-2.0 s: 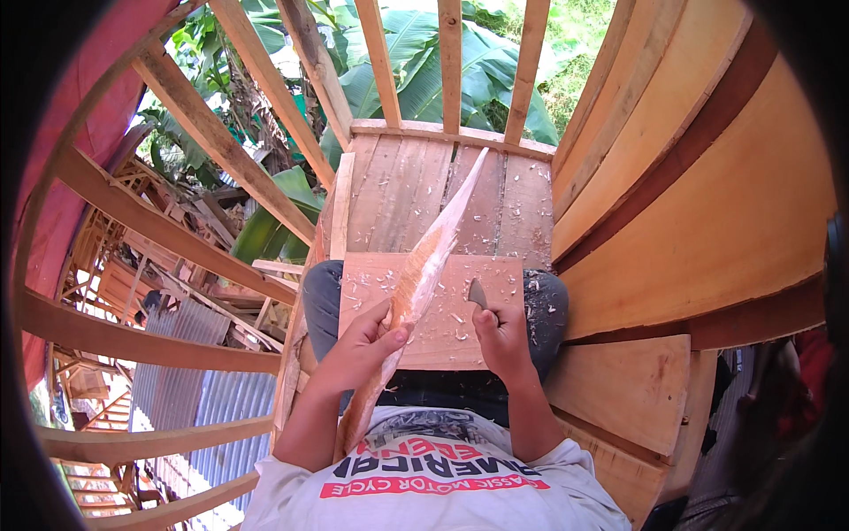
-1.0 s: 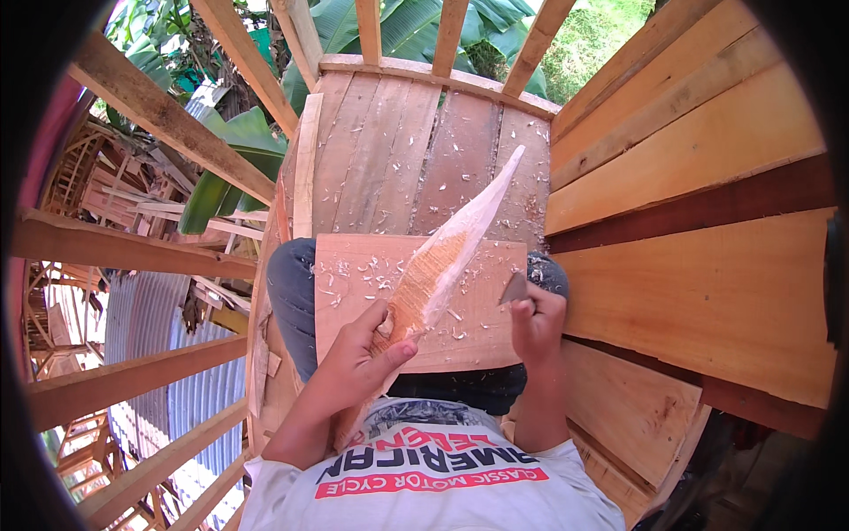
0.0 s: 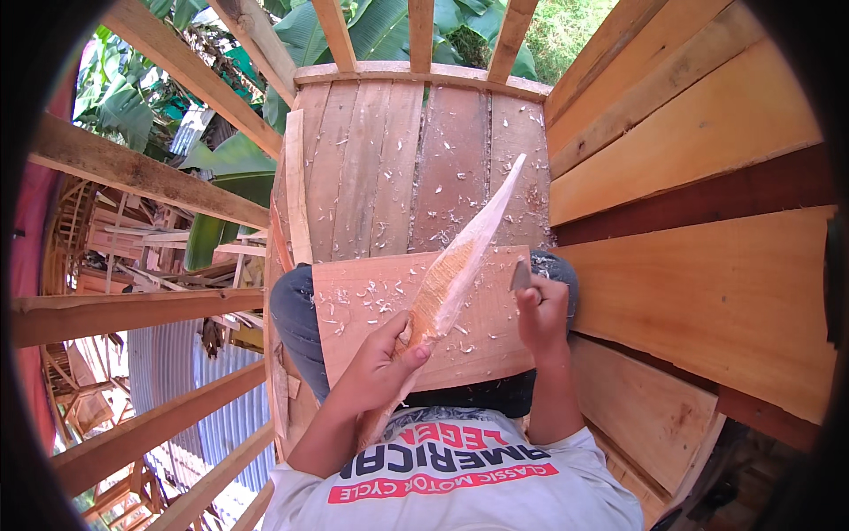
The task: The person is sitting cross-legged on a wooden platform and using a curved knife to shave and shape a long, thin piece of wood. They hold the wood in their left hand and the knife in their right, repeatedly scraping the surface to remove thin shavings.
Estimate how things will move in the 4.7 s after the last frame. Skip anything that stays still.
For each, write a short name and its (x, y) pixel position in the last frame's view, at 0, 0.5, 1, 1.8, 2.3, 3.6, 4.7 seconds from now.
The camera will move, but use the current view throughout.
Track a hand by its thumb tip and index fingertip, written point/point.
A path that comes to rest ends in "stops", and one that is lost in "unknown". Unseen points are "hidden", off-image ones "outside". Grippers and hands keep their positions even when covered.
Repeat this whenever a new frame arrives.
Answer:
long pointed wooden piece: (439, 295) (449, 297) (499, 364) (425, 296) (509, 301) (486, 308) (424, 389)
curved knife: (521, 277) (497, 278) (503, 284) (514, 295) (594, 277) (543, 305) (556, 263)
left hand: (434, 348)/(433, 323) (449, 354)/(438, 319) (474, 406)/(452, 381) (448, 371)/(410, 340) (484, 370)/(460, 342) (475, 373)/(455, 335) (385, 443)/(379, 424)
right hand: (516, 290)/(522, 302) (486, 293)/(512, 283) (565, 223)/(557, 259) (519, 327)/(484, 337) (531, 307)/(522, 302) (507, 313)/(519, 336) (539, 271)/(546, 289)

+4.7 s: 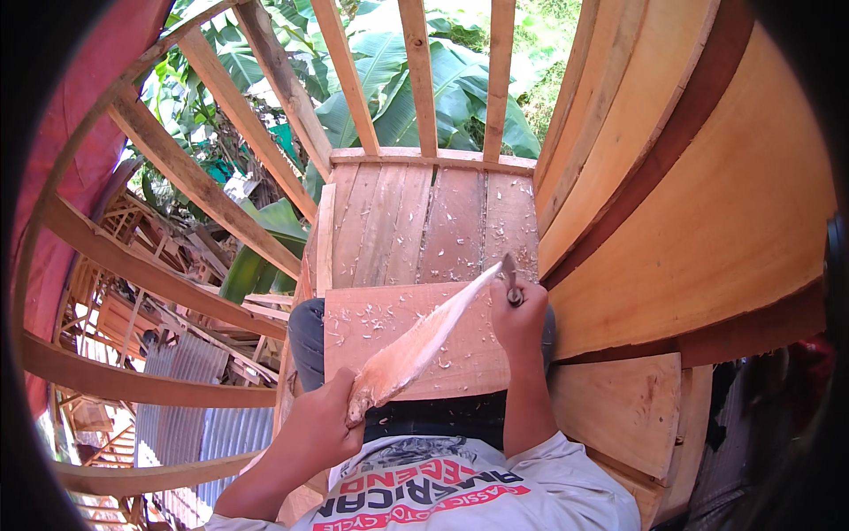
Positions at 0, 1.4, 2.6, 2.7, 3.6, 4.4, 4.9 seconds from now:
long pointed wooden piece: (394, 368) (385, 357) (394, 355) (394, 350) (409, 359) (402, 342) (404, 355)
curved knife: (511, 277) (446, 315) (523, 286) (490, 292) (497, 288) (466, 295) (517, 270)
left hand: (357, 415)/(353, 391) (373, 409)/(369, 384) (376, 407)/(372, 385) (377, 401)/(372, 379) (388, 410)/(382, 383) (386, 401)/(385, 363) (392, 407)/(385, 379)
right hand: (496, 283)/(506, 302) (443, 321)/(455, 329) (501, 286)/(510, 303) (477, 300)/(488, 312) (492, 291)/(498, 301) (466, 296)/(476, 305) (505, 279)/(508, 288)

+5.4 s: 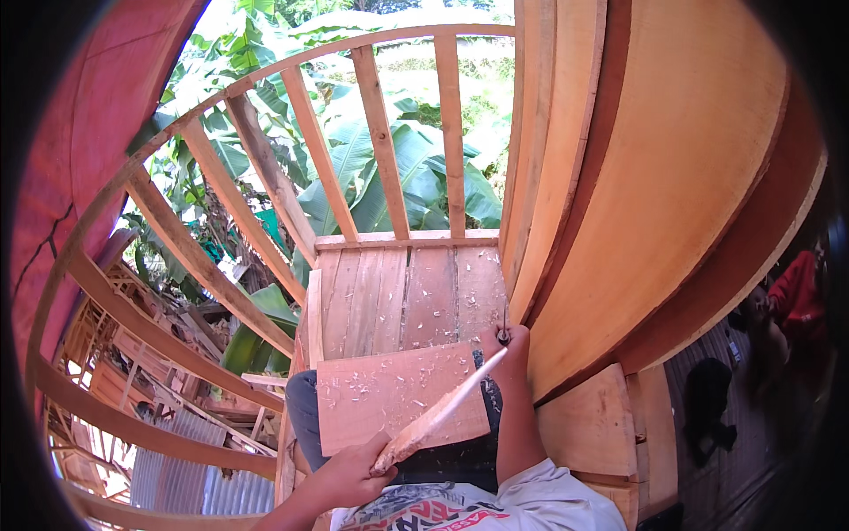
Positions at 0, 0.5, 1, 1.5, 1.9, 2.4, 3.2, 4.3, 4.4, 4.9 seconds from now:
long pointed wooden piece: (414, 434) (403, 431) (387, 413) (377, 408) (387, 436) (341, 387) (358, 415) (346, 400) (347, 401) (340, 389)
curved knife: (504, 325) (487, 325) (433, 371) (421, 373) (494, 326) (409, 400) (453, 341) (410, 372) (428, 352) (454, 327)
left hand: (392, 468)/(386, 450) (391, 473)/(389, 453) (381, 463)/(378, 448) (372, 457)/(374, 437) (378, 471)/(365, 452) (355, 441)/(327, 422) (332, 461)/(313, 438) (312, 434)/(299, 425) (311, 434)/(298, 425) (307, 427)/(294, 413)
right hand: (482, 331)/(490, 349) (468, 341)/(472, 355) (435, 363)/(447, 371) (425, 373)/(436, 381) (468, 341)/(478, 357) (404, 403)/(413, 406) (464, 346)/(470, 354) (425, 373)/(435, 378) (437, 361)/(445, 367) (461, 344)/(469, 351)

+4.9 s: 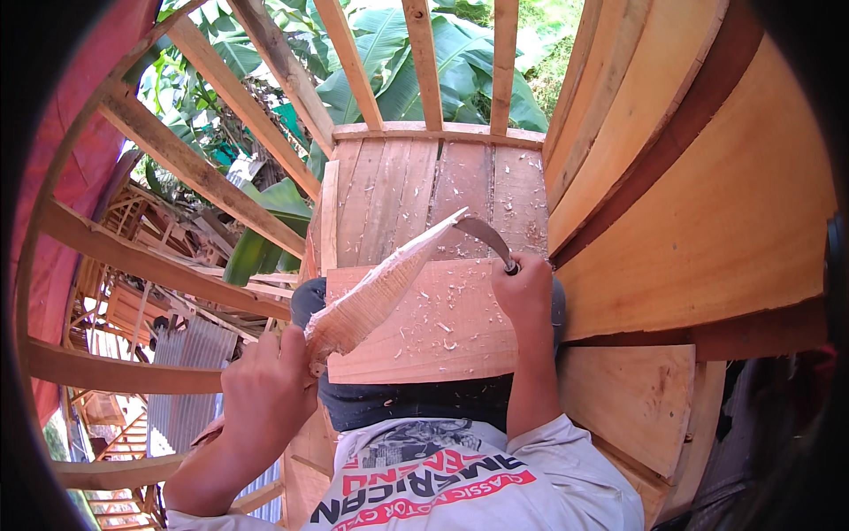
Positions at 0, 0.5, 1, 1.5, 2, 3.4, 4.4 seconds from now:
long pointed wooden piece: (350, 316) (367, 322) (369, 288) (397, 247) (429, 276) (433, 318) (446, 277)
curved knife: (494, 240) (494, 229) (489, 232) (486, 259) (479, 289) (585, 234) (462, 288)
left hand: (309, 365)/(292, 352) (318, 368)/(308, 349) (329, 346)/(308, 315) (376, 311)/(352, 271) (394, 342)/(378, 304) (412, 370)/(398, 337) (450, 340)/(448, 320)
right hand: (500, 263)/(508, 272) (495, 256)/(505, 267) (476, 264)/(487, 282) (472, 275)/(476, 299) (474, 296)/(499, 302) (561, 243)/(559, 280) (455, 294)/(473, 302)

